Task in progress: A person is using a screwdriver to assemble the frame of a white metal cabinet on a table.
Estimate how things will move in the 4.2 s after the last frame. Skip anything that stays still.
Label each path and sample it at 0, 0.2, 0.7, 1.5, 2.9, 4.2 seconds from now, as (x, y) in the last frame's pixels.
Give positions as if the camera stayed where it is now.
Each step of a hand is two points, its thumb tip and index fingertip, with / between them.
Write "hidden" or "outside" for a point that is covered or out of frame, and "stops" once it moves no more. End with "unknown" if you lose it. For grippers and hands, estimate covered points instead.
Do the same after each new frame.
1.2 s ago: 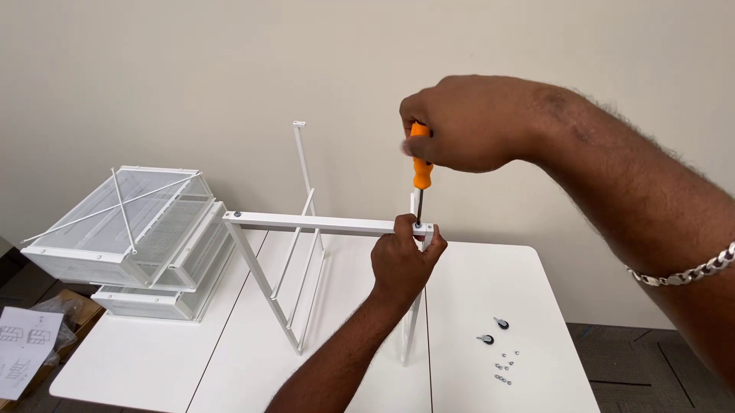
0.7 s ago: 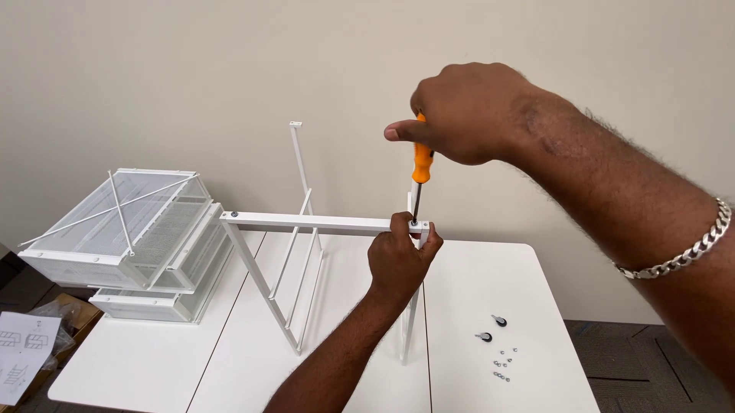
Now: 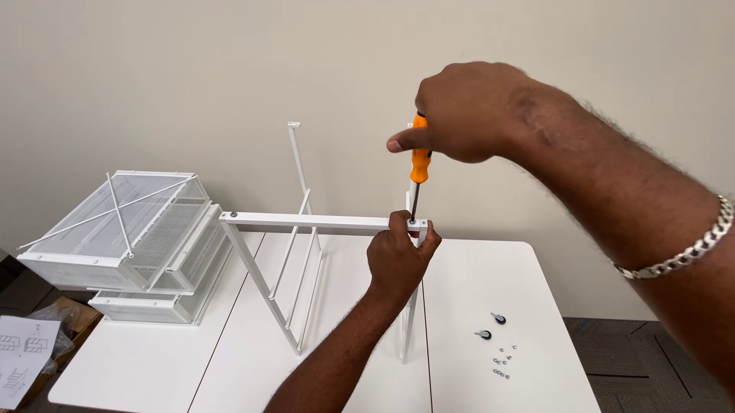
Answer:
orange-handled screwdriver: (419, 168) (418, 166) (423, 165) (420, 168) (357, 124) (216, 163)
left hand: (426, 227)/(407, 219) (426, 226)/(406, 218) (427, 226)/(406, 218) (428, 226)/(410, 219) (429, 247)/(382, 214) (250, 224)/(248, 213)
right hand: (390, 145)/(449, 146) (400, 125)/(427, 141) (420, 138)/(442, 140) (411, 132)/(432, 126) (363, 92)/(364, 93) (229, 126)/(208, 138)

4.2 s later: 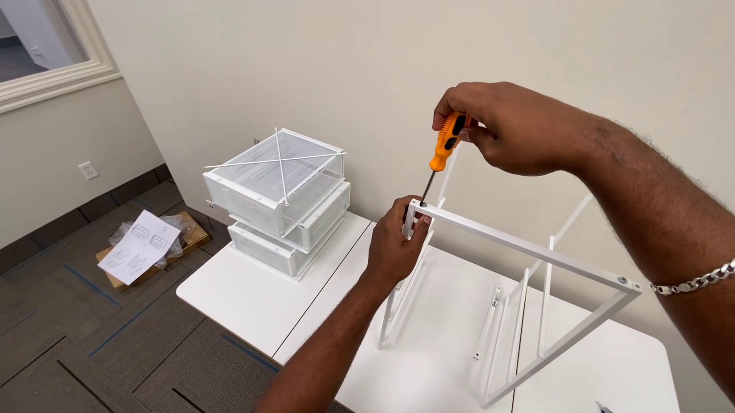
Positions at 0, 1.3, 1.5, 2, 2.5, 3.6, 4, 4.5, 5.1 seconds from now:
orange-handled screwdriver: (442, 155) (436, 147) (439, 147) (445, 149) (435, 150) (437, 155) (570, 49) (689, 183) (635, 189)
left hand: (425, 217)/(422, 206) (421, 215)/(421, 203) (425, 214)/(419, 224) (426, 214)/(414, 228) (426, 214)/(413, 229) (426, 214)/(414, 229) (420, 220)/(410, 204) (582, 311)/(576, 274) (623, 341)/(587, 310)
right hand: (473, 126)/(445, 131) (472, 111)/(435, 129) (467, 107)/(438, 129) (452, 123)/(450, 134) (435, 125)/(440, 139) (427, 126)/(460, 133) (605, 37)/(594, 57) (672, 209)/(660, 188) (617, 189)/(626, 170)

